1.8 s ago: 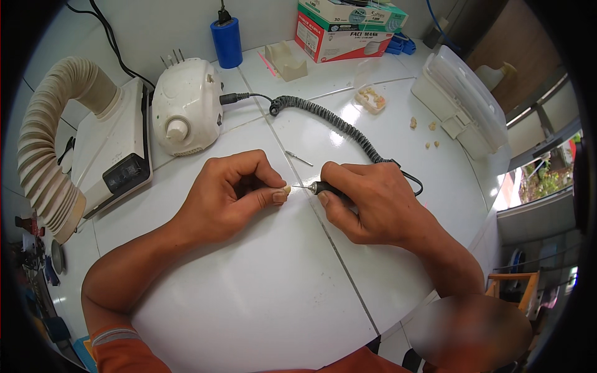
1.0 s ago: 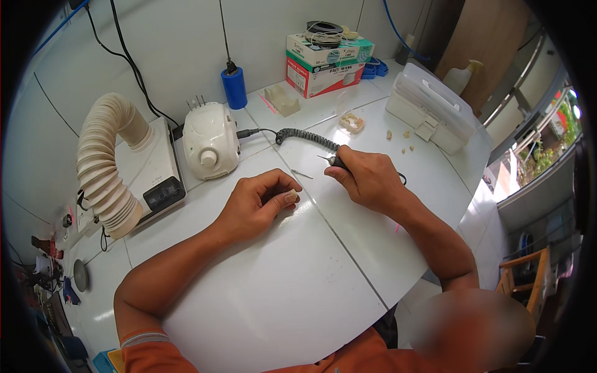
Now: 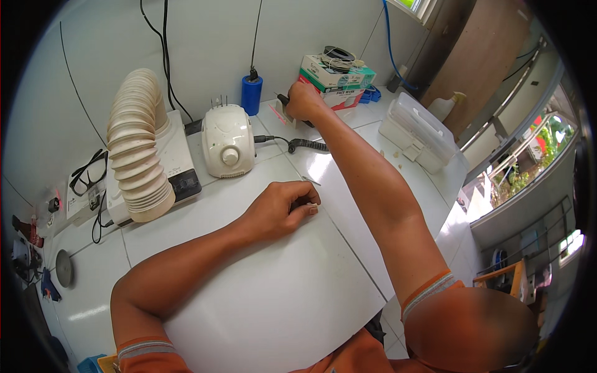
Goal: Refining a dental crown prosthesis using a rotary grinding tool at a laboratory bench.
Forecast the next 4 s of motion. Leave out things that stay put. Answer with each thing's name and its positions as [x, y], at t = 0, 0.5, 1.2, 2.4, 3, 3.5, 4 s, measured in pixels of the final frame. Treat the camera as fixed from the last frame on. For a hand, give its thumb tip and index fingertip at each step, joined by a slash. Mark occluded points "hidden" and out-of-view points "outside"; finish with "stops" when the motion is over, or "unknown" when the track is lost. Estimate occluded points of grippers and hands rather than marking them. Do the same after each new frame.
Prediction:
ivory dental crown prosthesis: [314, 207] [307, 210] hidden [289, 190] [296, 196] [300, 197] [301, 202]
thin metal bur: [312, 181] hidden hidden [307, 179] [337, 168] [321, 180] [320, 183]
left hand: [311, 209]/[311, 206] [306, 214]/[308, 205] [301, 209]/[304, 200] [294, 193]/[291, 187] [297, 204]/[297, 193] [298, 199]/[297, 195] [299, 205]/[298, 200]
right hand: [288, 107]/[291, 103] [205, 139]/[247, 121] [193, 140]/[226, 129] [307, 184]/[307, 178] [333, 173]/[335, 171] [323, 188]/[318, 183] [318, 192]/[317, 187]

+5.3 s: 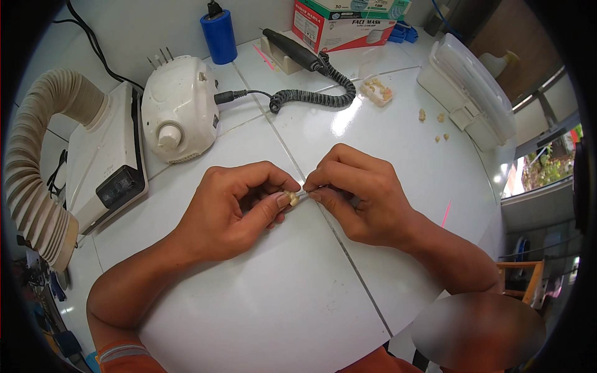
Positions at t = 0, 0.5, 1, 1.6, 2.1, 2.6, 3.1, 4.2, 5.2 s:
left hand: [282, 198]/[291, 195] [283, 199]/[290, 195] [284, 199]/[289, 197] [281, 198]/[287, 195] [275, 197]/[281, 196] stops

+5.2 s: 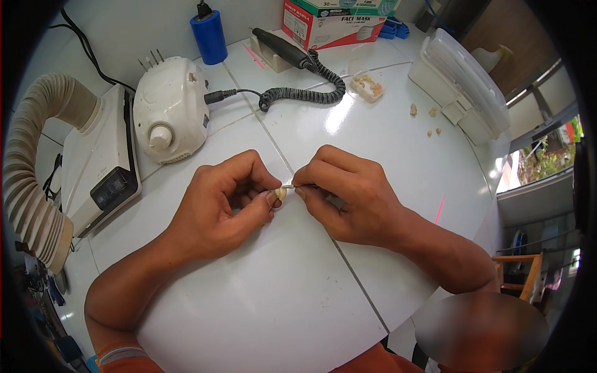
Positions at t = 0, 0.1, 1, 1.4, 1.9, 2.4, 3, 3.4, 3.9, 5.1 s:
ivory dental crown prosthesis: [281, 194] [281, 193] [281, 193] [280, 193] [277, 188] [273, 166] [269, 168] [268, 165] [265, 162] [262, 172]
thin metal bur: [293, 186] [290, 195] [288, 199] [288, 199] [291, 178] [313, 143] hidden hidden hidden [459, 263]
left hand: [264, 197]/[269, 196] [263, 197]/[269, 196] [263, 197]/[268, 196] [265, 196]/[271, 195] [266, 193]/[269, 190] [272, 169]/[284, 164] [276, 177]/[288, 170] [288, 146]/[298, 140] [263, 161]/[275, 155] [258, 171]/[269, 167]
right hand: [308, 193]/[301, 187] [308, 195]/[300, 189] [307, 198]/[300, 193] [308, 199]/[306, 194] [304, 187]/[303, 183] [319, 151]/[324, 144] [399, 242]/[395, 242] [409, 307]/[410, 311] [363, 241]/[368, 242] [461, 263]/[467, 249]

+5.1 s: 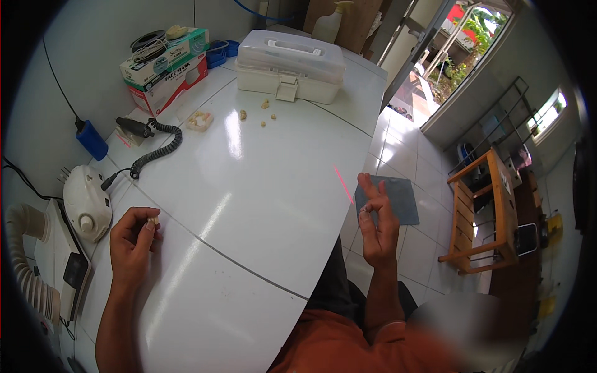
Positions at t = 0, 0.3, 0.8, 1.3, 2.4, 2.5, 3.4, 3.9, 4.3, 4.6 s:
ivory dental crown prosthesis: [154, 221] [161, 220] [166, 217] [170, 225] [169, 227] stops
thin metal bur: [364, 211] [345, 190] [249, 149] [177, 218] [179, 227] [177, 220] [178, 221] [180, 227] [179, 221] [181, 228]
left hand: [150, 222]/[158, 215] [160, 223]/[163, 213] [169, 223]/[168, 214] [171, 231]/[167, 219] [171, 234]/[171, 223] [171, 234]/[172, 223] [171, 235]/[162, 226] [171, 237]/[164, 233] stops
right hand: [366, 210]/[363, 195] [345, 197]/[347, 170] [253, 154]/[251, 136] [184, 215]/[179, 210] [188, 222]/[182, 219] stops

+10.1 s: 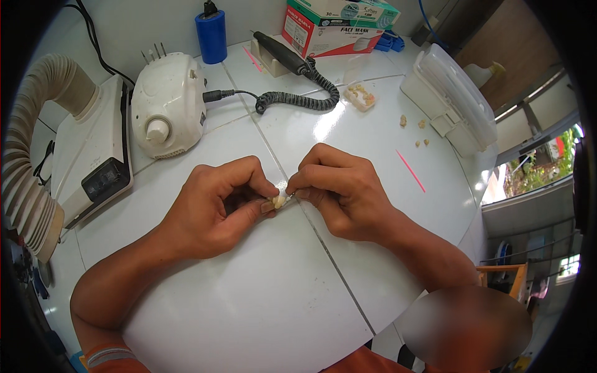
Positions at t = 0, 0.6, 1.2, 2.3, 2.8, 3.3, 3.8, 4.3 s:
left hand: [265, 205]/[263, 202] [265, 206]/[262, 201] [266, 207]/[262, 201] [276, 211]/[271, 192] [271, 211]/[268, 192] [270, 211]/[270, 194] [275, 214]/[271, 196] [274, 215]/[271, 196]

